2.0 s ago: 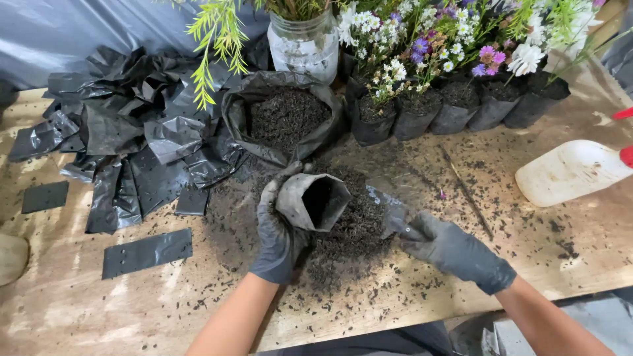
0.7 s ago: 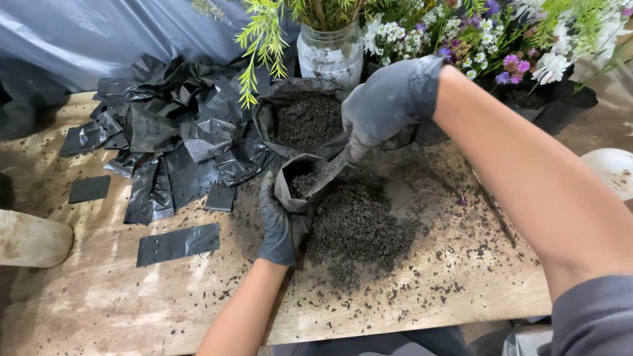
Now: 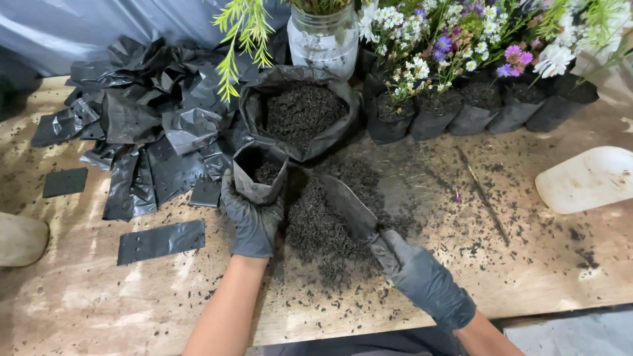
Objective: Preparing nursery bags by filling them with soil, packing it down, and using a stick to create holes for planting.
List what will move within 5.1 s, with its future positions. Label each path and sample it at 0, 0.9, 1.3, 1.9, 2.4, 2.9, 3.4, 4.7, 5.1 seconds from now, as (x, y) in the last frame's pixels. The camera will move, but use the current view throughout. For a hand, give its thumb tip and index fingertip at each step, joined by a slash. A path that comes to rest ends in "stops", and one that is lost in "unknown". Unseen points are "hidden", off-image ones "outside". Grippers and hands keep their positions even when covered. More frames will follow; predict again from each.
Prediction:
small black nursery bag: (260, 174) (261, 175) (303, 188) (337, 199) (356, 206) stops
black-handled garden trowel: (360, 220) (361, 222) (417, 189) (430, 190) (454, 193) stops
thin wooden stick: (483, 195) (483, 195) (483, 195) (483, 195) (484, 187) (485, 181) (391, 169) (374, 183) (384, 184)
left hand: (229, 169)/(244, 150) (231, 170)/(243, 152) (260, 170)/(278, 159) (268, 169)/(293, 144) (348, 199)/(357, 181) (335, 197)/(344, 182) (334, 225)/(335, 217) (335, 215)/(342, 216) (336, 211)/(347, 207)
right hand: (384, 256)/(380, 232) (381, 254)/(377, 248) (433, 222)/(430, 206) (364, 194)/(359, 188) (467, 176)/(478, 166) (471, 168)/(468, 164) (385, 156)/(384, 143) (363, 181)/(359, 183) (378, 166)/(373, 174)

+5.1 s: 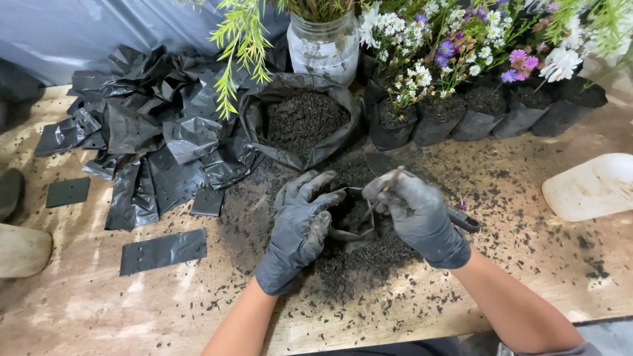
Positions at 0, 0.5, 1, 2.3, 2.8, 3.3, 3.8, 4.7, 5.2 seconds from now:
thin wooden stick: (381, 196) (370, 193) (371, 205) (369, 206) (375, 203) (372, 197) (372, 204) (374, 196) (374, 205)
left hand: (333, 222)/(344, 217) (335, 218)/(340, 199) (326, 224)/(328, 222) (334, 202)/(334, 202) (330, 214)/(331, 207) (332, 200)/(337, 197) (342, 210)/(339, 193) (335, 197)/(327, 183) (343, 202)/(324, 175)
right hand: (375, 177)/(371, 184) (364, 181)/(361, 190) (368, 192)/(369, 198) (350, 201)/(351, 202) (362, 190)/(366, 196) (368, 186)/(368, 191) (355, 199)/(356, 201) (369, 190)/(366, 191) (366, 200)/(364, 202)

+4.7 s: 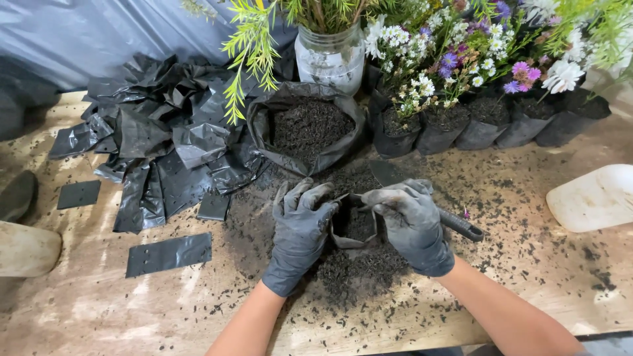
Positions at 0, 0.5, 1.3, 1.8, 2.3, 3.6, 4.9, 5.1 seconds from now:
black-handled garden trowel: (445, 218) (445, 218) (445, 218) (445, 218) (445, 218) (459, 252) (398, 233) (445, 200)
thin wooden stick: (375, 203) (375, 212) (372, 208) (373, 211) (461, 176) (497, 236) stops
left hand: (338, 204)/(330, 190) (345, 209)/(327, 182) (331, 214)/(333, 201) (333, 198)/(331, 198) (357, 252)/(345, 239) (329, 222)/(345, 206) (322, 228)/(339, 222) (351, 243)/(343, 237)
right hand: (371, 197)/(368, 198) (367, 207)/(366, 209) (355, 206)/(358, 209) (363, 203)/(364, 206) (456, 166)/(445, 157) (493, 276)/(478, 252) (434, 190)/(444, 215) (515, 196)/(500, 189)

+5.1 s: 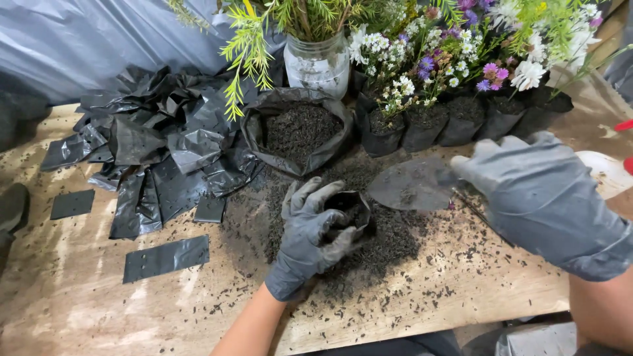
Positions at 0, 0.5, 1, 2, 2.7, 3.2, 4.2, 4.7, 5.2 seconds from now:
black-handled garden trowel: (435, 182) (430, 209) (416, 195) (436, 187) stops
thin wooden stick: (479, 215) (479, 215) (479, 215) (479, 215) (382, 184) (364, 173) (346, 192) (366, 188) (363, 181)
left hand: (351, 226)/(343, 221) (365, 227)/(366, 221) (295, 195)/(322, 170) (322, 197)/(325, 187) (307, 185)/(307, 185) (308, 190)/(327, 191) (295, 193)/(311, 173) (302, 187)/(322, 182) (301, 191)/(321, 186)
right hand: (497, 177)/(484, 172) (450, 233)/(442, 211) (452, 198)/(437, 179) (472, 196)/(482, 198) (351, 209)/(353, 203) (348, 189)/(353, 178) (333, 209)/(329, 194) (356, 205)/(359, 196) (340, 197)/(338, 179)

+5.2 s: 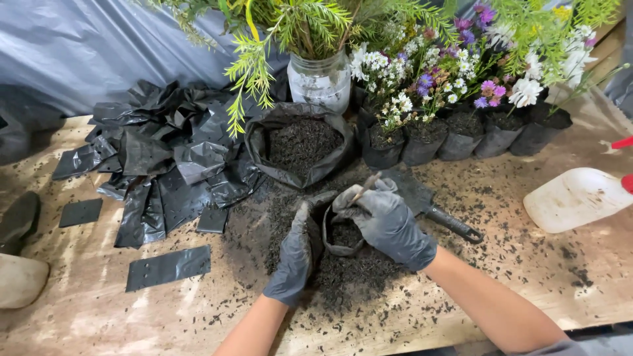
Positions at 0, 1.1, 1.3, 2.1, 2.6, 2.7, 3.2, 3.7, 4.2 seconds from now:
thin wooden stick: (360, 194) (399, 181) (387, 187) (362, 191) (376, 198) (371, 202) (388, 196) (374, 205) (377, 206)
left hand: (300, 203)/(320, 198) (350, 244)/(358, 239) (358, 248)/(362, 235) (341, 242)/(335, 213) (337, 235)/(335, 202) (334, 233)/(335, 199) (324, 226)/(339, 211) (336, 228)/(336, 201) (328, 228)/(335, 210)
right hand: (338, 209)/(336, 192) (379, 198)/(373, 192) (367, 204)/(366, 194) (336, 208)/(335, 201) (350, 218)/(354, 207) (352, 218)/(357, 214) (369, 207)/(365, 195) (371, 212)/(368, 195) (366, 214)/(372, 201)

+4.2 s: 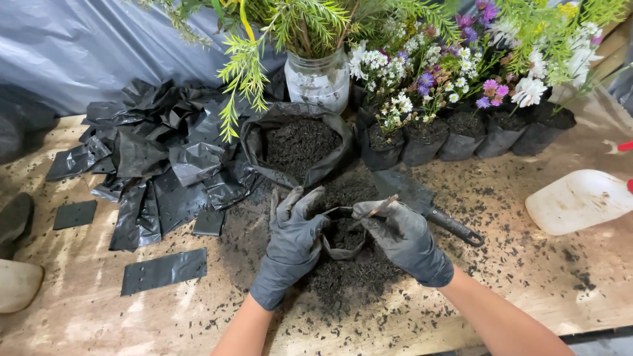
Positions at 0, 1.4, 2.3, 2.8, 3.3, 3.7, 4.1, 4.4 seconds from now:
black-handled garden trowel: (426, 209) (426, 209) (426, 209) (422, 208) (399, 212) (419, 203) (389, 211) (419, 205)
thin wooden stick: (373, 213) (346, 208) (430, 174) (490, 233) stops
left hand: (324, 233)/(330, 215) (318, 223)/(321, 220) (360, 260)/(350, 246) (363, 259)/(357, 250) (309, 198)/(315, 190) (301, 216)/(312, 201) (306, 211)/(334, 199) (307, 211)/(339, 203)
right hand: (362, 220)/(367, 206) (333, 206)/(338, 200) (422, 220)/(438, 179) (419, 228)/(436, 216) (411, 221)/(409, 204) (440, 209)/(436, 191) (438, 185)/(434, 197) (465, 189)/(470, 204)

